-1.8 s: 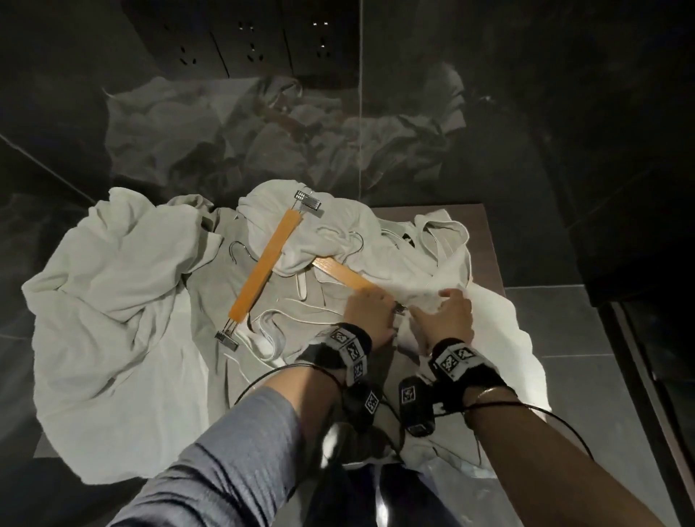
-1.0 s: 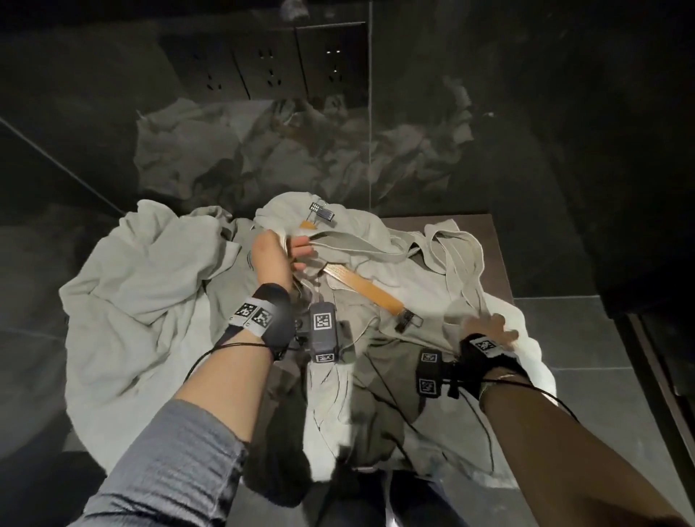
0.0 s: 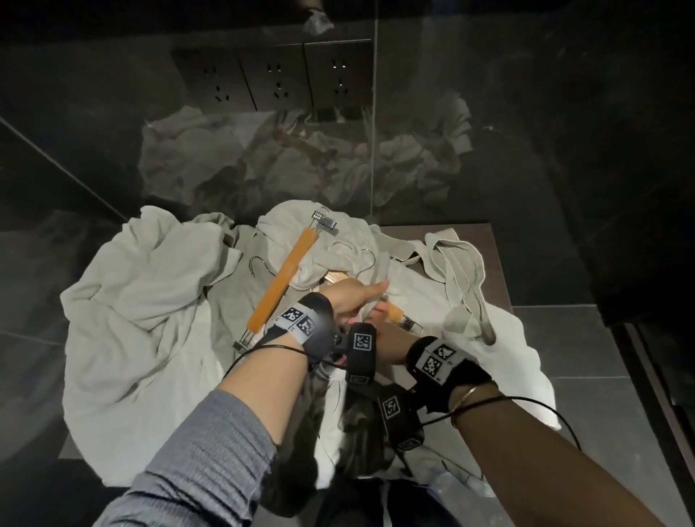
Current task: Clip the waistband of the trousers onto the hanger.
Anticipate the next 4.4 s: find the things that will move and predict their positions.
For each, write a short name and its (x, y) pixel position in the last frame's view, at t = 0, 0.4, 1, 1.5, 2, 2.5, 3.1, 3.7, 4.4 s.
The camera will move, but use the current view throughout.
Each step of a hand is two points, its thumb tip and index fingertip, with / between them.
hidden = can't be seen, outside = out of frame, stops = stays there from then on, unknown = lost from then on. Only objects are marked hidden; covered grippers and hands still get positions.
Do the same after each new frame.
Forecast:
wooden clip hanger: (282, 279) (282, 279) (282, 279) (282, 279) (282, 279) (273, 247) (252, 322) (258, 341) (295, 279)
light grey fabric waistband: (369, 306) (431, 294) (439, 276) (352, 272) (387, 306) (383, 323) (356, 289) (333, 285) (336, 262)
left hand: (385, 283)/(381, 306) (382, 335)/(382, 333) (325, 275)/(329, 285) (363, 228)/(370, 242) (353, 241)/(337, 249) (300, 231)/(289, 239) (302, 255)/(300, 240) (300, 252)/(299, 239) (329, 239)/(320, 222)
right hand: (355, 345)/(354, 352) (467, 256)/(423, 264) (470, 236)/(460, 215) (420, 254)/(442, 240) (372, 264)/(368, 279) (378, 278)/(373, 293) (359, 259)/(356, 258) (335, 252)/(326, 246) (337, 228)/(331, 236)

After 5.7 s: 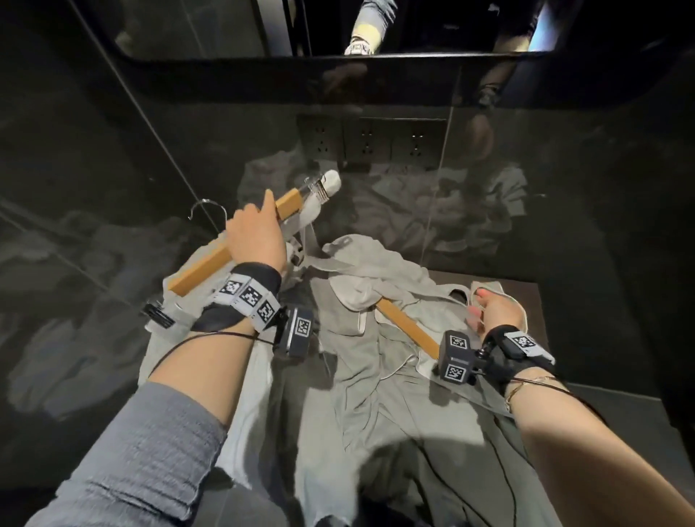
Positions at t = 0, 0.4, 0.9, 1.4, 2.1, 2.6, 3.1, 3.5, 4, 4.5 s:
wooden clip hanger: (231, 246) (315, 249) (351, 311) (355, 342) (349, 344) (388, 327) (415, 321) (394, 326) (309, 279) (222, 415)
wooden clip hanger: (408, 327) (408, 327) (408, 327) (408, 327) (408, 327) (408, 327) (408, 327) (408, 327) (408, 327) (426, 334)
light grey fabric waistband: (307, 223) (338, 249) (383, 262) (410, 288) (405, 291) (441, 278) (458, 275) (430, 282) (345, 297) (264, 362)
left hand: (265, 218)/(263, 184) (319, 249)/(309, 251) (362, 268)/(357, 279) (368, 272)/(374, 254) (369, 267)/(381, 271) (402, 271)/(416, 278) (422, 261)/(429, 267) (388, 246)/(398, 251) (301, 259)/(286, 246) (398, 301)/(398, 297)
right hand: (477, 298)/(471, 290) (450, 324)/(448, 309) (468, 285)/(464, 278) (415, 275)/(401, 264) (411, 277)/(408, 272) (435, 276)/(429, 276) (451, 267)/(443, 265) (444, 258)/(434, 254) (466, 341)/(466, 350) (486, 339)/(481, 327)

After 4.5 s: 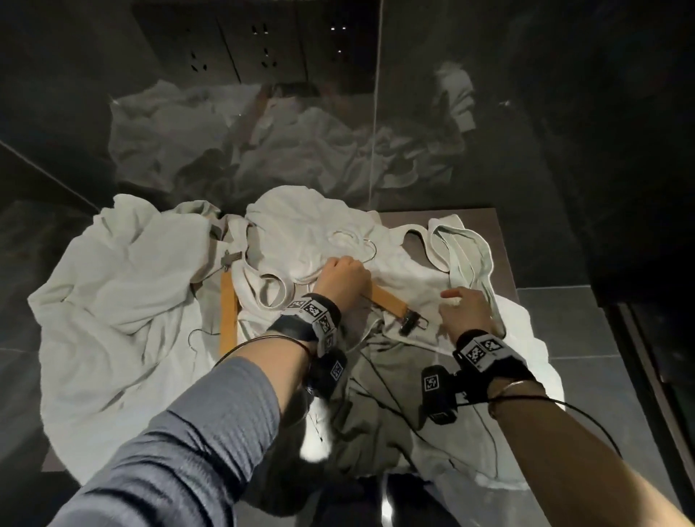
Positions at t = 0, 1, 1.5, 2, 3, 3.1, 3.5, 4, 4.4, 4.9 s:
wooden clip hanger: (375, 292) (325, 290) (310, 330) (297, 337) (340, 326) (354, 324) (374, 302) (383, 294) (395, 247) (395, 217)
light grey fabric waistband: (467, 263) (429, 312) (390, 336) (341, 354) (369, 334) (386, 328) (405, 311) (411, 299) (424, 275) (418, 253)
left hand: (360, 280)/(360, 277) (357, 280)/(342, 268) (335, 322)/(321, 317) (342, 331)/(325, 333) (354, 318)/(362, 291) (358, 320)/(371, 296) (335, 370)/(327, 339) (342, 364)/(342, 366) (349, 317)/(355, 320) (356, 294)/(361, 293)
right hand: (441, 306)/(436, 296) (429, 351)/(428, 357) (385, 317)/(378, 316) (345, 358)/(345, 352) (367, 277)/(371, 296) (388, 276)/(394, 298) (413, 259)/(404, 272) (414, 252)/(411, 269) (390, 303)/(394, 310) (376, 305)/(377, 304)

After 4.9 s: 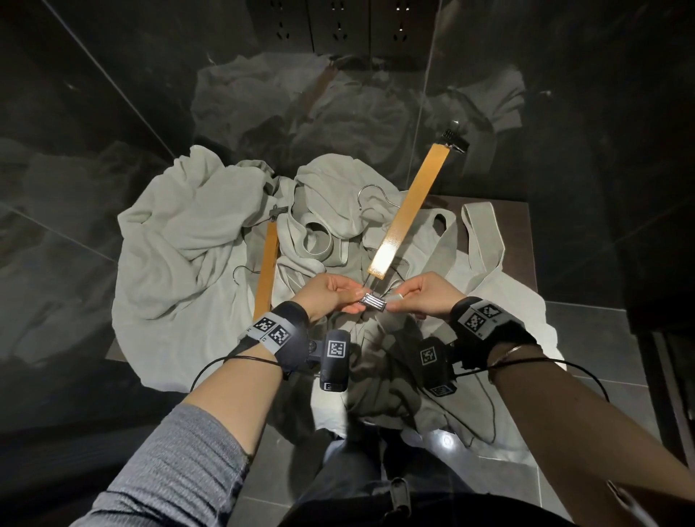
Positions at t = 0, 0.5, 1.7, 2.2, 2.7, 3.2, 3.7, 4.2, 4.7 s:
wooden clip hanger: (409, 211) (424, 210) (357, 319) (359, 346) (358, 360) (337, 350) (353, 318) (356, 313) (337, 311)
light grey fabric waistband: (440, 261) (438, 257) (462, 295) (476, 303) (485, 320) (450, 287) (433, 295) (422, 308) (453, 271)
left hand: (363, 295)/(369, 293) (368, 294)/(372, 291) (385, 188)/(382, 207) (393, 207)/(388, 231) (386, 226)/(397, 253) (372, 208)/(393, 232) (398, 181)/(423, 233) (428, 243)/(435, 266) (368, 201)/(378, 214)
right hand: (386, 309)/(389, 306) (386, 290)/(384, 290) (492, 261)/(485, 251) (502, 251)/(510, 251) (512, 273)/(516, 281) (466, 228)/(455, 238) (414, 259)/(419, 229) (442, 222)/(416, 239) (458, 219)/(452, 206)

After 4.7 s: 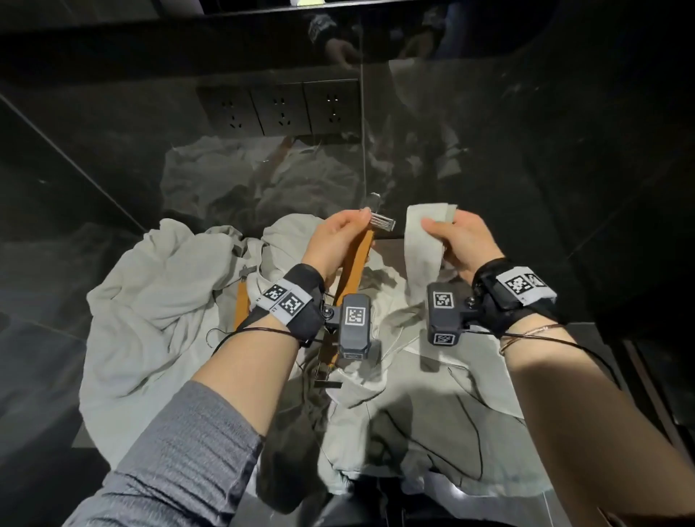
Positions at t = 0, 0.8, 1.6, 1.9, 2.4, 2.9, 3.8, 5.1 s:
wooden clip hanger: (241, 310) (241, 310) (241, 310) (241, 310) (241, 310) (334, 305) (509, 296) hidden
wooden clip hanger: (347, 288) (298, 322) (264, 322) (248, 330) (248, 303) (300, 284) (591, 353) hidden
light grey fabric waistband: (256, 277) (256, 277) (256, 277) (256, 277) (256, 277) (256, 277) (556, 292) hidden
light grey fabric waistband: (422, 255) (346, 288) (294, 290) (278, 297) (286, 285) (333, 267) (669, 391) hidden
left hand: (367, 212)/(373, 221) (304, 260)/(302, 265) (271, 263)/(268, 264) (256, 267)/(252, 268) (267, 250)/(269, 248) (245, 203)/(253, 218) (452, 301)/(452, 277) unknown
right hand: (422, 223)/(418, 215) (345, 257)/(336, 255) (292, 255)/(291, 263) (287, 253)/(285, 267) (262, 242)/(262, 245) (315, 209)/(314, 209) outside unknown

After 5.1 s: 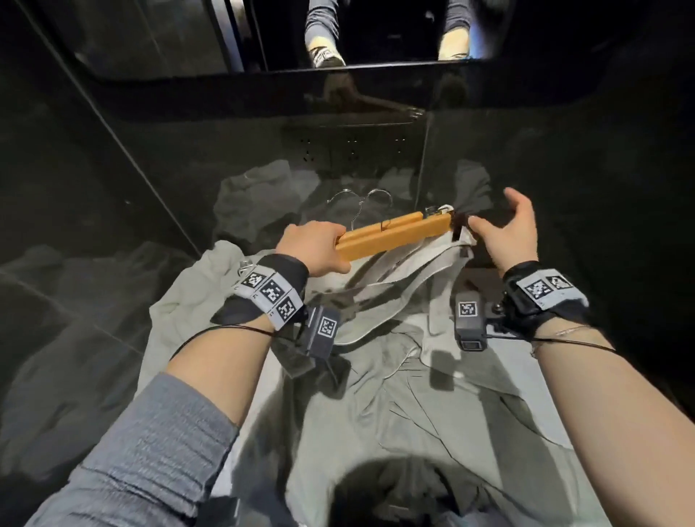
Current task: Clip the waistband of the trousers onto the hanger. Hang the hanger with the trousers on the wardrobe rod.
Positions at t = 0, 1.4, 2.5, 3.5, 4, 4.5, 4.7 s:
wooden clip hanger: (364, 231) outside outside outside (410, 10) (325, 86) (264, 129)
wooden clip hanger: (380, 242) outside outside outside outside (351, 81) (288, 124)
light grey fabric waistband: (375, 291) (452, 37) (473, 77) (442, 119) (410, 149) (369, 217) (326, 269)
light grey fabric waistband: (413, 293) (484, 21) (486, 8) (472, 16) (440, 55) (359, 132) (304, 177)
left hand: (346, 263)/(339, 252) outside outside outside outside/(424, 11) (300, 84)/(309, 89) (240, 125)/(248, 134)
right hand: (468, 221)/(498, 194) outside outside outside outside/(445, 3) (345, 61)/(347, 89) (276, 106)/(284, 134)

